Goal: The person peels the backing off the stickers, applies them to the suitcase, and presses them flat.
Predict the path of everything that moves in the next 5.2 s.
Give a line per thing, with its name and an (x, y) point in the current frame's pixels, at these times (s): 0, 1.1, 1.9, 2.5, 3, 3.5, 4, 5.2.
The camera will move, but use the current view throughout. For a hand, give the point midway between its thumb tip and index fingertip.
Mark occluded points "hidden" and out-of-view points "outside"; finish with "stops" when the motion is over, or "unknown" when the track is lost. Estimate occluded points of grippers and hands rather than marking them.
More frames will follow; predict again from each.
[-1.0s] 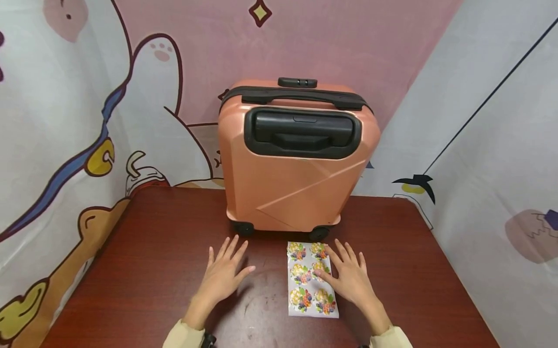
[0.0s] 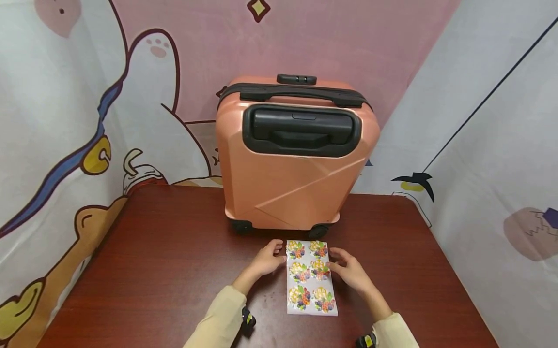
right hand: (335, 258) (336, 254) (336, 252) (337, 249) (334, 242) (315, 248) (312, 248) (315, 253)

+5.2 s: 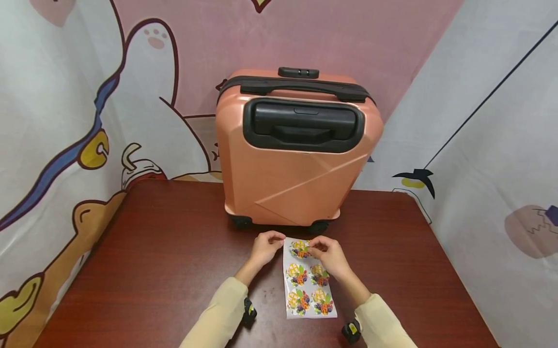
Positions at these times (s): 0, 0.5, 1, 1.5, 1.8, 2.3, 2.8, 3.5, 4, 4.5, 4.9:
colorful fruit sticker: (300, 249) (303, 247) (298, 239) (293, 232) (288, 226) (276, 212) (265, 198) (255, 189) (249, 185) stops
left hand: (290, 240) (286, 239) (293, 236) (289, 230) (285, 224) (273, 211) (262, 196) (252, 187) (247, 184) (243, 181) (244, 181)
right hand: (315, 250) (317, 248) (314, 239) (308, 232) (303, 227) (292, 213) (279, 197) (270, 189) (265, 187) stops

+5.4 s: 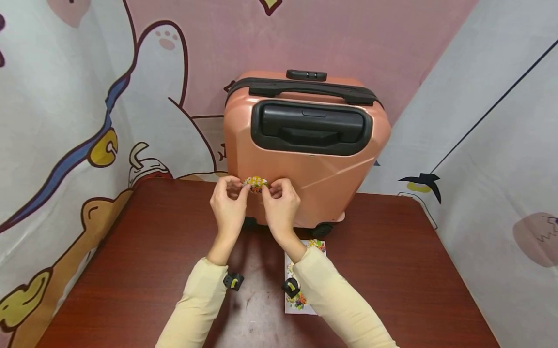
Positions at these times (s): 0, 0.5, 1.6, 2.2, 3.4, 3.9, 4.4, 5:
right hand: (274, 186) (274, 191) (265, 191) (264, 189) (267, 200) (273, 189) (274, 185) (278, 187)

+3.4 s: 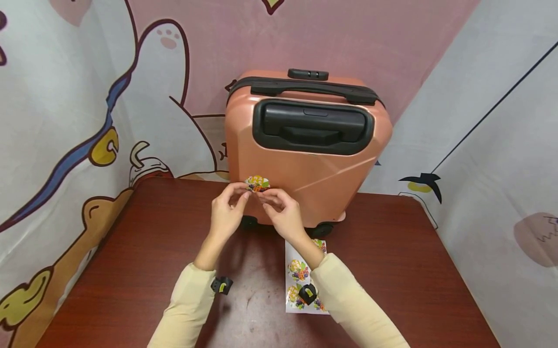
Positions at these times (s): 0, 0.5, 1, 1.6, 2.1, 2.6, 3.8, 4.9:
right hand: (268, 199) (274, 189) (276, 185) (279, 186) (281, 187) (278, 189) (268, 193) (292, 197)

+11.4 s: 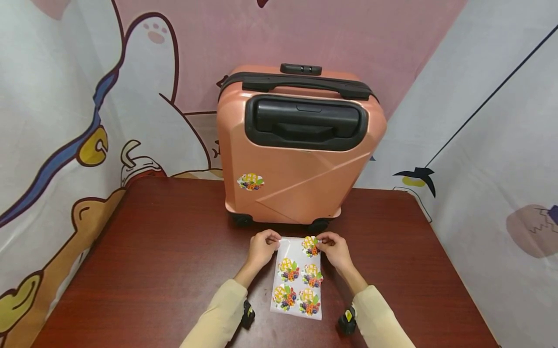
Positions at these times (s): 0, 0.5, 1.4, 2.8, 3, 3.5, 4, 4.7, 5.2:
colorful fruit sticker: (311, 246) (311, 247) (311, 249) (315, 245) (313, 245) (309, 243) (299, 238) (292, 228) (292, 216)
left hand: (285, 241) (286, 241) (285, 242) (283, 243) (284, 245) (285, 241) (294, 238) (288, 227) (290, 217)
right hand: (324, 243) (322, 242) (324, 244) (329, 244) (329, 244) (324, 242) (315, 238) (307, 229) (305, 219)

